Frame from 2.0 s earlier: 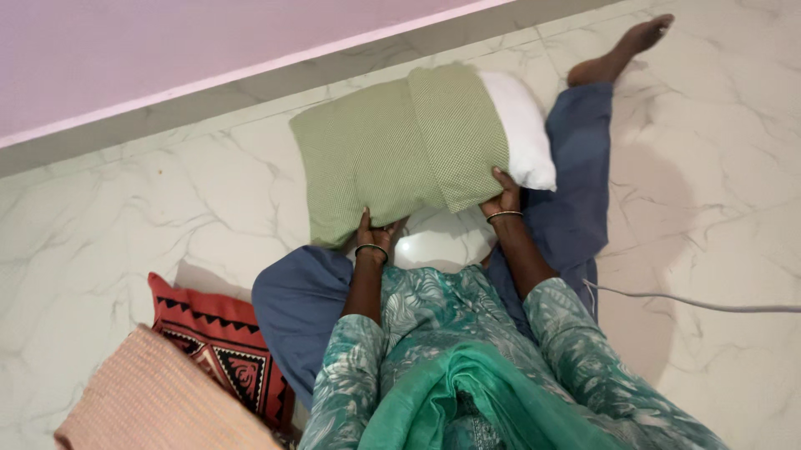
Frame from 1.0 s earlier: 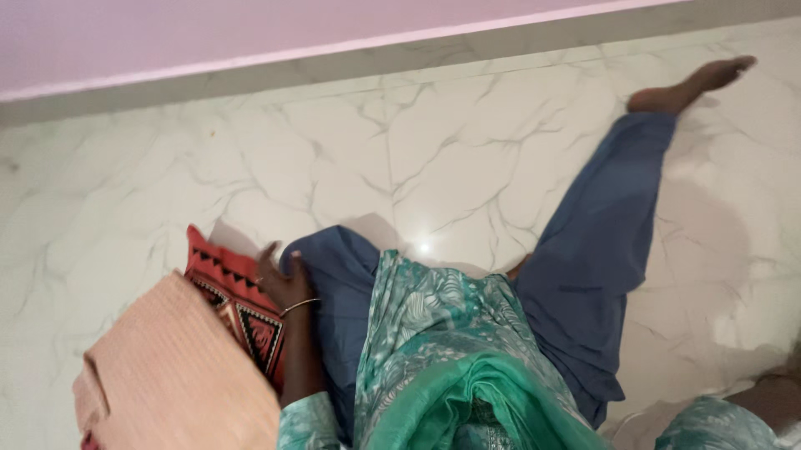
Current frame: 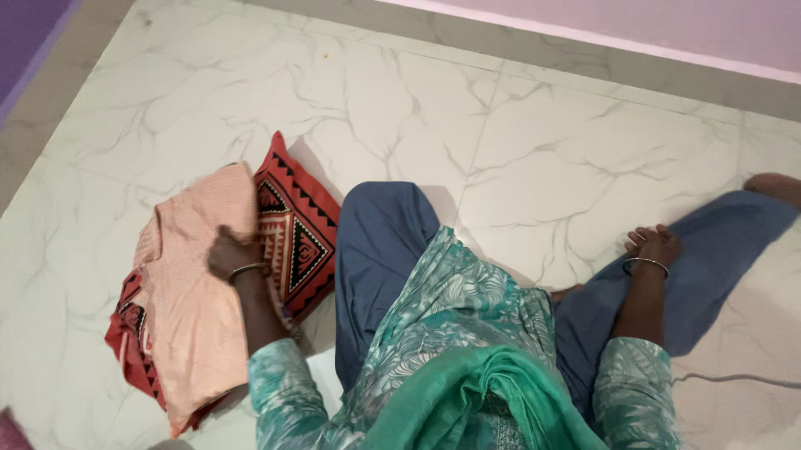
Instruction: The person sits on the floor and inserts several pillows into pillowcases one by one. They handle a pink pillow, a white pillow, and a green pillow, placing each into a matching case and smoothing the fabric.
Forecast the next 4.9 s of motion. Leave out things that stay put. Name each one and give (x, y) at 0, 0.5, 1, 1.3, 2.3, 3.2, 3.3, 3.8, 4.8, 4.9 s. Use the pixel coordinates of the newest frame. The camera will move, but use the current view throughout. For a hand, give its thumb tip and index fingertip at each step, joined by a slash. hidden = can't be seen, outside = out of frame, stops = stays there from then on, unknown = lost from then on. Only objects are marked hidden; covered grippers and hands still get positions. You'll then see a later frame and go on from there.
peach checked pillowcase: (198, 288) (363, 55) (579, 150) (583, 145) (585, 144) (554, 159) (550, 159) (556, 156) (578, 179) (588, 178)
navy and gold floral pillow: hidden (421, 27) (690, 158) (690, 158) (690, 158) (690, 158) (690, 158) (667, 147) (661, 148) (661, 148)
left hand: (259, 236)/(230, 234) (344, 185)/(338, 142) (491, 248)/(500, 226) (487, 245)/(494, 229) (489, 246)/(497, 230) (502, 235)/(491, 205) (499, 233)/(489, 205) (501, 237)/(499, 220) (533, 233)/(538, 211) (544, 248)/(551, 229)
right hand: (646, 222)/(661, 216) (654, 227)/(661, 223) (637, 226)/(646, 219) (625, 228)/(655, 224) (618, 225)/(653, 221) (487, 267)/(484, 262) (513, 249)/(512, 244) (556, 230)/(580, 217) (563, 255)/(589, 235) (559, 260)/(587, 222)

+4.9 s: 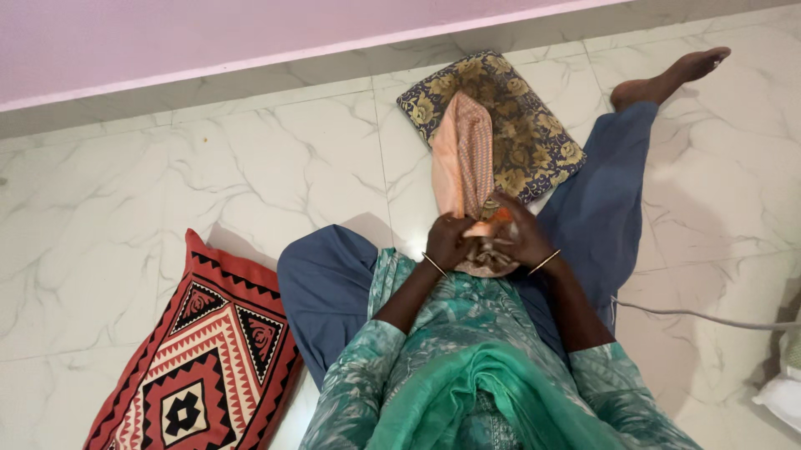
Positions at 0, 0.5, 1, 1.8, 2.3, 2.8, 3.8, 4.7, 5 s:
peach checked pillowcase: (466, 175) (511, 251) (374, 116) (367, 178) (353, 173) (347, 185) (335, 175) (370, 162) (368, 165)
navy and gold floral pillow: (507, 129) (507, 129) (507, 129) (518, 142) (509, 140) (582, 203) (573, 228) (576, 195) (561, 204)
left hand: (476, 237)/(474, 218) (407, 244)/(410, 230) (187, 118)/(184, 98) (371, 218)/(347, 187) (373, 245)/(362, 201) (366, 240)/(359, 202) (403, 175)/(380, 146) (395, 238)/(389, 210) (404, 242)/(408, 218)
right hand: (491, 243)/(497, 201) (594, 233)/(578, 223) (552, 48)/(528, 32) (531, 185)/(558, 180) (522, 189)/(542, 181) (662, 218)/(711, 200) (564, 181)/(593, 173) (622, 152)/(652, 162) (611, 154)/(617, 155)

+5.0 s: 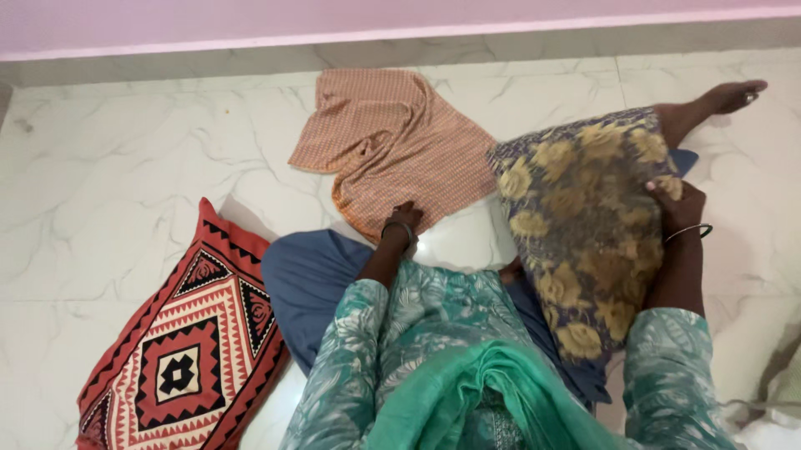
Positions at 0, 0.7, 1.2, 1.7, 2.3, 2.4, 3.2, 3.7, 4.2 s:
peach checked pillowcase: (390, 150) (394, 150) (395, 144) (400, 137) (390, 138) (389, 136) (409, 141) (398, 138) (414, 154)
navy and gold floral pillow: (586, 225) (538, 267) (548, 281) (528, 273) (529, 250) (528, 246) (554, 254) (545, 253) (537, 268)
left hand: (414, 234)/(423, 210) (419, 220)/(421, 215) (407, 200)/(410, 195) (411, 214)/(421, 181) (400, 219)/(409, 202) (398, 228)/(404, 201) (478, 247)/(482, 227) (487, 171)/(482, 151) (592, 214)/(606, 197)
right hand: (648, 182)/(652, 184) (515, 196)/(543, 197) (530, 187)/(544, 197) (462, 208)/(462, 201) (477, 167)/(496, 186) (485, 159)/(501, 179) (534, 193)/(557, 194) (520, 198)/(545, 171) (520, 199)/(540, 179)

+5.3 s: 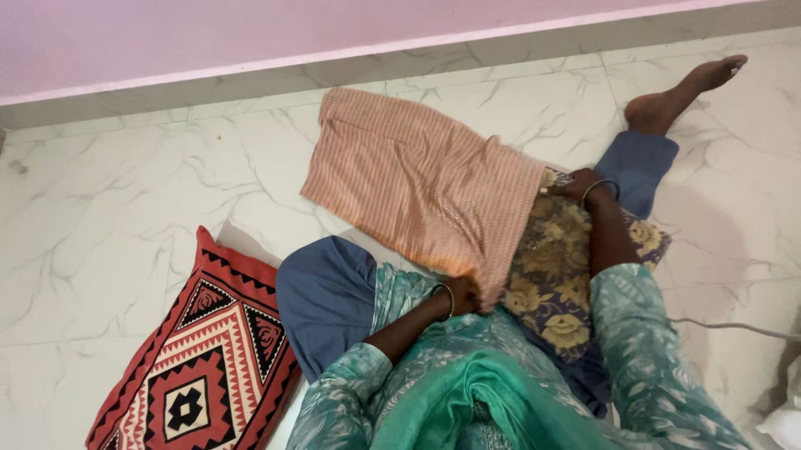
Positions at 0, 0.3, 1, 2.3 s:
peach checked pillowcase: (419, 185) (404, 186) (404, 185) (443, 157)
navy and gold floral pillow: (551, 262) (537, 254) (532, 268) (533, 242)
left hand: (478, 309)/(468, 303) (491, 208)/(475, 208) (559, 183)/(567, 182) (447, 233)/(434, 240)
right hand: (542, 193)/(568, 194) (515, 194)/(544, 176) (542, 182)/(549, 168) (566, 286)/(569, 278)

